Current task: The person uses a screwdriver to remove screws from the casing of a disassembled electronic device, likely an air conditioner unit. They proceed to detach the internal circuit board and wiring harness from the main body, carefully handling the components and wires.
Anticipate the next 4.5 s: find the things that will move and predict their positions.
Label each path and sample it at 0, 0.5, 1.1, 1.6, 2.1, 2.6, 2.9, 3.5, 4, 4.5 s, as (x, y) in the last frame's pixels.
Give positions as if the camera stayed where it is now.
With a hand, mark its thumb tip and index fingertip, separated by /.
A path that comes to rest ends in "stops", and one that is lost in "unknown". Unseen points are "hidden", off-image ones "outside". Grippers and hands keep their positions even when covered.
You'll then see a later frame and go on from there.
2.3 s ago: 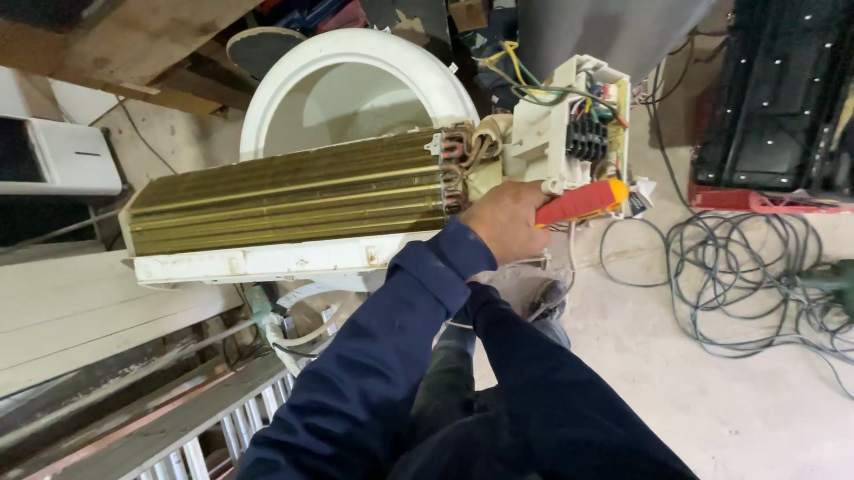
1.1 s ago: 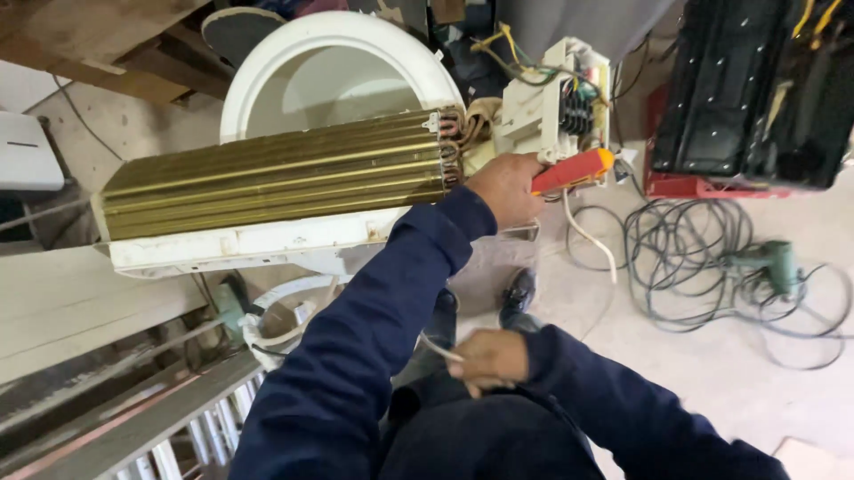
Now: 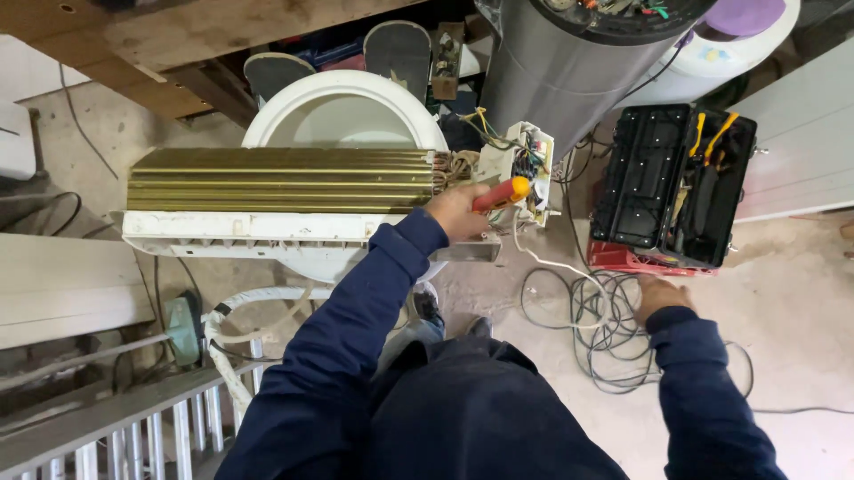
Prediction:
red and yellow screwdriver: (483, 201) (366, 223) (522, 54) (547, 49) (541, 63) (476, 87) (423, 82) (437, 114) (436, 112) (417, 89)
air conditioner unit with gold fins: (314, 200) (281, 162) (306, 147) (305, 155) (296, 149) (290, 126) (287, 164) (284, 181) (273, 189) (281, 194)
white control box with circuit board and wires: (520, 171) (480, 162) (498, 151) (496, 152) (481, 133) (476, 123) (489, 163) (491, 162) (486, 162) (472, 150)
left hand: (483, 227)/(493, 205) (382, 224)/(373, 217) (432, 130)/(432, 120) (417, 133)/(411, 115) (402, 129)/(388, 110) (476, 102)/(471, 103) (433, 95)/(415, 96) (431, 128)/(422, 125) (423, 126)/(422, 125) (408, 107)/(402, 102)
right hand: (633, 310)/(638, 282) (510, 236)/(518, 216) (546, 22)/(552, 21) (576, 27)/(582, 30) (578, 23)/(583, 44) (511, 50)/(517, 52) (485, 119)/(527, 107) (494, 125)/(519, 133) (479, 132)/(503, 136) (524, 106)/(513, 119)

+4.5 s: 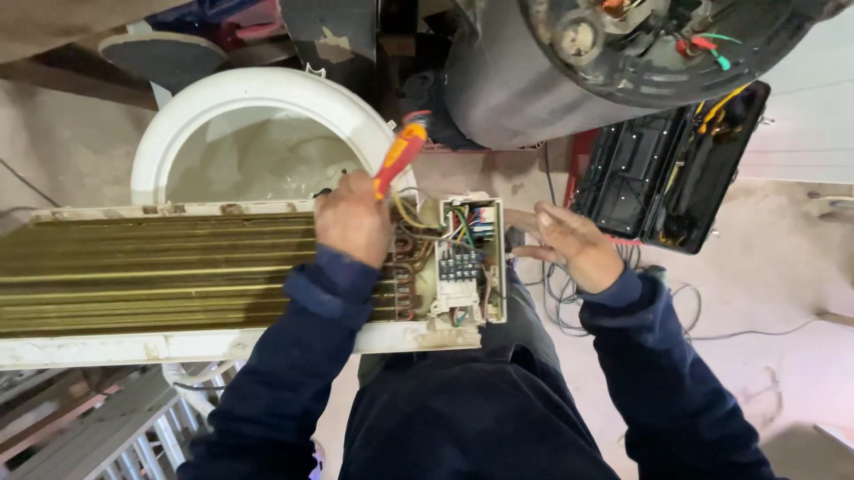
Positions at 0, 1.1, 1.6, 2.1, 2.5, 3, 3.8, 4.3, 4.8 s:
red and yellow screwdriver: (391, 167) (478, 214) (480, 223) (501, 249) (514, 265) (512, 287) (558, 317) (457, 306) (412, 322)
air conditioner unit with gold fins: (220, 280) (249, 256) (262, 244) (251, 265) (251, 265) (251, 265) (251, 265) (222, 294) (250, 319)
white control box with circuit board and wires: (470, 260) (463, 212) (480, 206) (534, 261) (499, 291) (465, 312) (482, 319) (469, 359) (469, 359)
left hand: (380, 196)/(371, 191) (490, 231)/(424, 171) (513, 221)/(446, 166) (592, 277)/(604, 244) (548, 337)/(565, 315) (505, 349)/(511, 333) (529, 378)/(516, 337) (420, 339)/(421, 322) (353, 400)/(350, 387)
right hand: (545, 215)/(524, 205) (465, 221)/(463, 202) (465, 223)/(459, 213) (501, 245)/(487, 238) (508, 279)/(497, 278) (498, 291)/(484, 283) (537, 327)/(546, 305) (455, 292)/(454, 253) (410, 303)/(409, 286)

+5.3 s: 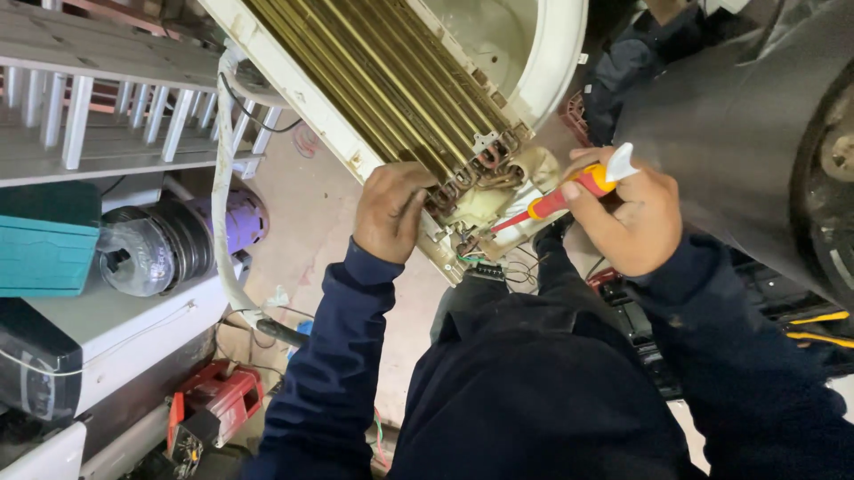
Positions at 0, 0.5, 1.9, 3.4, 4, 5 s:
red and yellow screwdriver: (550, 203) (551, 197) (515, 251) (593, 239) (590, 228) (590, 225)
air conditioner unit with gold fins: (394, 100) (405, 95) (410, 131) (466, 141) (471, 143) (468, 149)
left hand: (429, 196)/(438, 185) (402, 202)/(395, 167) (457, 285)/(441, 251) (516, 301)/(465, 265) (555, 314)/(534, 290) (488, 324)/(489, 305)
right hand: (572, 185)/(576, 177) (564, 186)/(571, 175) (519, 237)/(529, 222) (624, 217)/(626, 206) (625, 205)/(629, 195) (625, 202)/(630, 196)

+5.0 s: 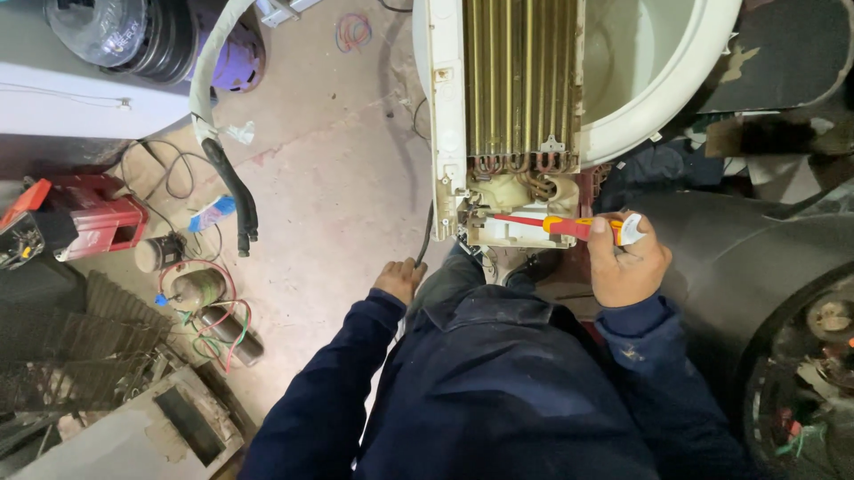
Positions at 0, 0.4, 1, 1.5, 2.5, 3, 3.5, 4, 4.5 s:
red and yellow screwdriver: (560, 225) (561, 224) (555, 223) (545, 223) (547, 212) (555, 215) (560, 225) (576, 249) (507, 217)
air conditioner unit with gold fins: (514, 87) (514, 87) (514, 87) (502, 95) (509, 86) (509, 86) (513, 87) (484, 36) (486, 24)
short black cable: (427, 233) (423, 224) (402, 224) stops
left hand: (414, 279)/(426, 265) (422, 266)/(421, 251) (433, 244)/(422, 228) (451, 239)/(434, 235) (508, 198)/(526, 168) (443, 95)/(445, 80) (454, 200)/(454, 177) (441, 126)/(468, 98) (477, 100)/(512, 79)
right hand: (600, 221)/(606, 220) (599, 219)/(605, 219) (594, 216)/(604, 219) (574, 227)/(594, 209) (572, 212)/(587, 179) (563, 218)/(598, 195) (573, 220)/(601, 215) (610, 278)/(603, 265) (522, 249)/(512, 237)

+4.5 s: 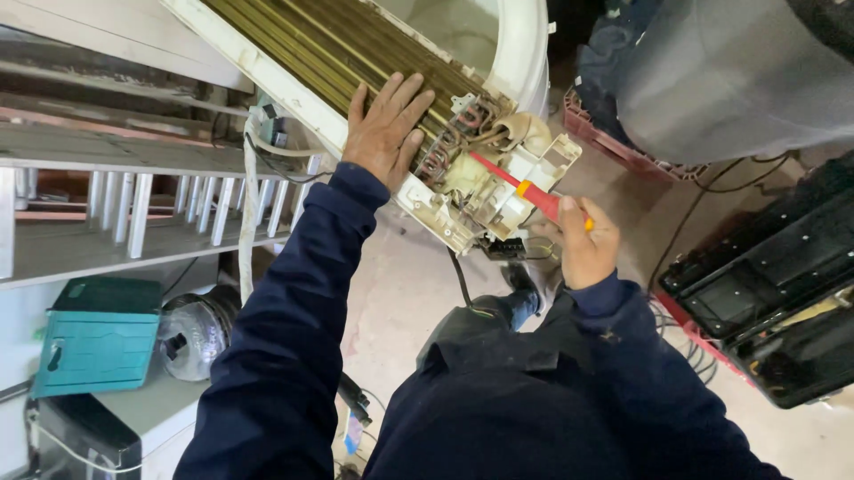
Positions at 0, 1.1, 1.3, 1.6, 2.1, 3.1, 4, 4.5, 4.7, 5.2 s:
red and yellow screwdriver: (531, 192) (526, 189) (528, 184) (522, 186) (511, 207) (486, 214) (487, 213) (481, 212) (479, 210) (475, 206)
air conditioner unit with gold fins: (380, 87) (354, 64) (350, 64) (347, 60) (345, 64) (342, 66) (349, 78) stops
right hand: (571, 202)/(554, 204) (564, 201)/(549, 200) (563, 196)/(547, 196) (553, 195)/(539, 194) (547, 215)/(533, 226) (521, 223)/(509, 226) (514, 223)/(504, 219) (507, 220)/(498, 221) (505, 217)/(497, 221) (496, 213)/(499, 220)

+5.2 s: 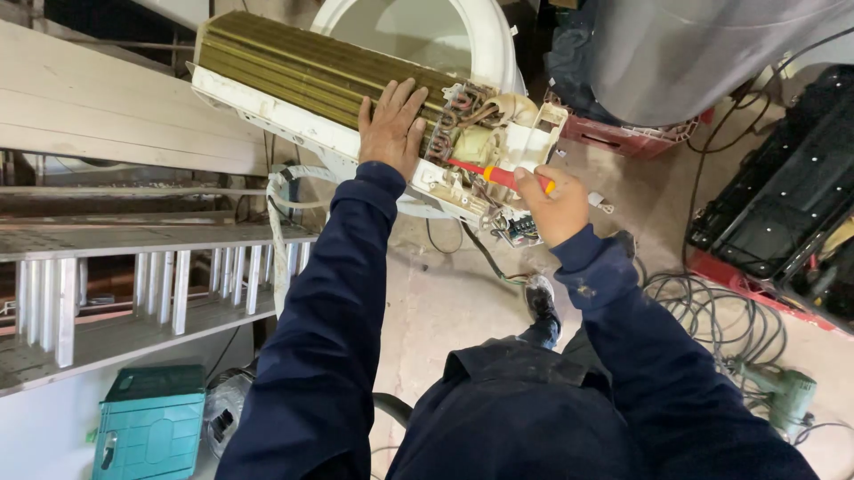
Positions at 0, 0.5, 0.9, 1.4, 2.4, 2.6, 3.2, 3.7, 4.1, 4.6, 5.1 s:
red and yellow screwdriver: (499, 175) (502, 182) (502, 182) (499, 179) (503, 173) (503, 171) (500, 167) (522, 182) (511, 179) (518, 179) (524, 172)
air conditioner unit with gold fins: (366, 100) (366, 103) (368, 103) (368, 100) (379, 107) (384, 101) (334, 77) (345, 79) stops
left hand: (419, 121)/(424, 90) (421, 122)/(425, 89) (422, 122)/(426, 90) (421, 117)/(425, 85) (423, 113)/(428, 81) (427, 115)/(432, 81) (420, 109)/(420, 73) (494, 183)/(502, 139) (497, 184)/(501, 149) (501, 183)/(503, 159) (505, 182)/(506, 151)
right hand: (520, 173)/(524, 184) (526, 179)/(520, 189) (529, 179)/(522, 190) (520, 183)/(519, 192) (524, 171)/(534, 172) (520, 173)/(518, 176) (509, 178)/(514, 179) (539, 157)/(520, 181) (528, 164)/(527, 185) (522, 193)/(514, 185) (524, 200)/(526, 172)

